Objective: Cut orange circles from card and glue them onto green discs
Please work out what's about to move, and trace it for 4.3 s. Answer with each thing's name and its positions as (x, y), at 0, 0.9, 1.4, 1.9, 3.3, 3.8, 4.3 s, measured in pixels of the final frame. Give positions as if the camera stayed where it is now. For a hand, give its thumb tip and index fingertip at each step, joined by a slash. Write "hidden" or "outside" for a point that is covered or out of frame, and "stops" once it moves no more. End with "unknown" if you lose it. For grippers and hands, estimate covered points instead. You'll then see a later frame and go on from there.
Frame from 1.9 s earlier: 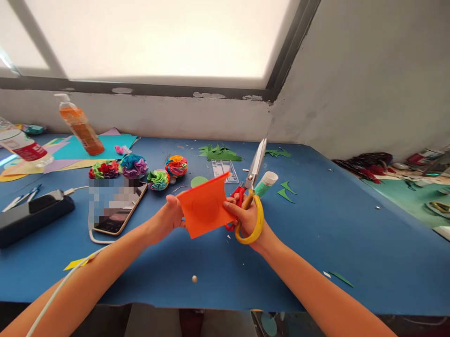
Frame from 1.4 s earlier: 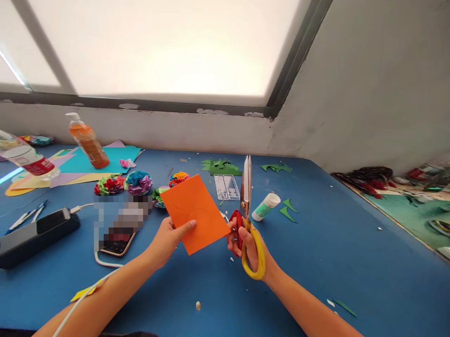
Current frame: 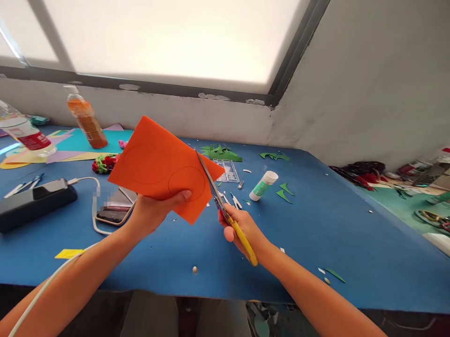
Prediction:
scissors with yellow and red handles: (224, 209) (228, 216) (229, 215) (231, 213) (225, 214) (226, 218) (227, 222)
orange card sheet: (166, 170) (188, 178) (196, 196) (195, 206) (178, 197) (177, 203) (185, 214)
left hand: (190, 189)/(179, 177) (188, 195)/(184, 201) (193, 201)/(194, 202) (195, 208)/(193, 215) (177, 175)/(165, 196) (182, 186)/(174, 199) (189, 194)/(186, 206)
right hand: (216, 215)/(220, 221) (219, 231)/(214, 214) unknown

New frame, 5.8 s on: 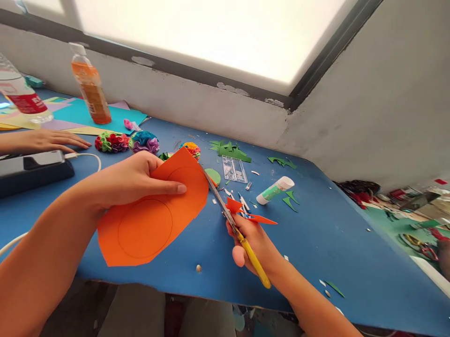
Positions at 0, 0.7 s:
orange card sheet: (153, 213) (136, 209)
left hand: (189, 189)/(166, 198) (162, 194)/(157, 188)
right hand: (216, 248)/(234, 234) (210, 240)/(233, 240)

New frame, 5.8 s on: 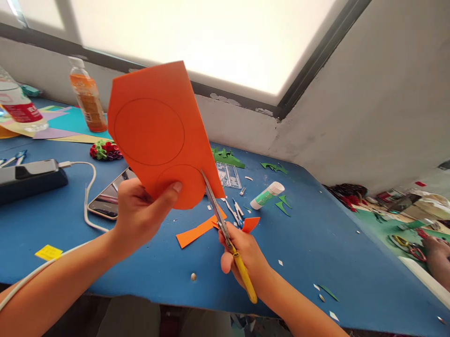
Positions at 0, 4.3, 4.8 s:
orange card sheet: (160, 136) (220, 172) (210, 181)
left hand: (178, 183)/(160, 205) (189, 203)/(174, 217) (176, 204)/(165, 216)

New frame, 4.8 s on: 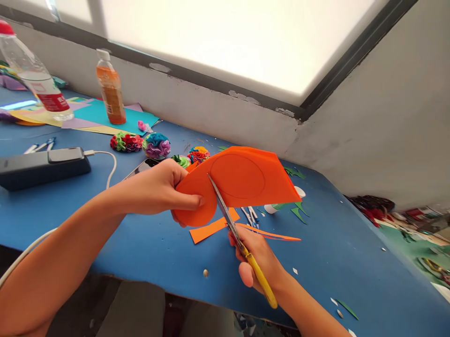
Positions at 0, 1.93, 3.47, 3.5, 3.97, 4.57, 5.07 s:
scissors with yellow and red handles: (238, 240) (241, 235) (240, 228) stops
orange card sheet: (236, 181) (270, 188) (253, 192) (253, 191) (262, 189) (254, 196) (244, 192)
left hand: (198, 201)/(188, 211) (226, 185)/(214, 205) (224, 190)/(215, 203) (224, 190)/(215, 203) (228, 186)/(222, 202) (224, 188)/(223, 197) (217, 190)/(213, 198)
right hand: (251, 278)/(240, 248) (225, 245)/(220, 223) (220, 242)/(222, 218) (221, 239)/(222, 218) unknown

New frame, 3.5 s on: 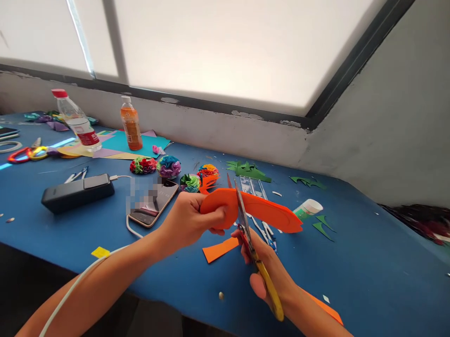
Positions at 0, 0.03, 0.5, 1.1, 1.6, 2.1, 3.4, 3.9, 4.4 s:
orange card sheet: (257, 211) (256, 210) (264, 208) (258, 215) (248, 211) (239, 215) (225, 216) (224, 216) (219, 230)
left hand: (229, 210)/(222, 222) (229, 209)/(222, 222) (232, 206)/(228, 221) (229, 207)/(229, 216) (223, 210)/(220, 218) (215, 210)/(207, 219) (217, 216)/(211, 225) (218, 220)/(213, 229) (211, 213)/(203, 223)

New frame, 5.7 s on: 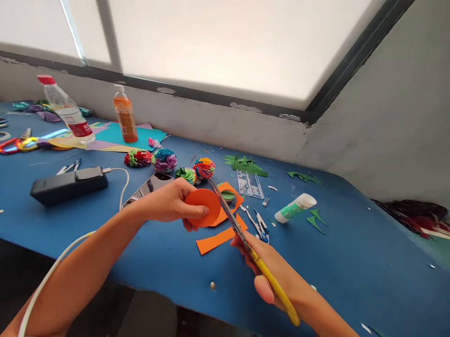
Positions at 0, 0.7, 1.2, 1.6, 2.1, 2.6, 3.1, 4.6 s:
scissors with yellow and red handles: (248, 248) (246, 248) (250, 250) (249, 253) (248, 250) (252, 241) (252, 226) (254, 221)
orange card circle: (202, 208) (203, 209) (204, 197) (207, 201) (208, 205) (208, 202) (187, 198) (176, 204)
left hand: (210, 213)/(200, 224) (209, 215)/(199, 225) (213, 202)/(205, 213) (216, 204)/(205, 216) (216, 206)/(208, 219) (216, 204)/(210, 216) (186, 204)/(182, 208) unknown
right hand: (233, 264)/(233, 253) (232, 254)/(238, 255) (234, 236)/(233, 249) (228, 252)/(230, 252) (232, 263)/(234, 252) (239, 238)/(242, 251) (248, 234)/(246, 238) (253, 229)/(243, 231)

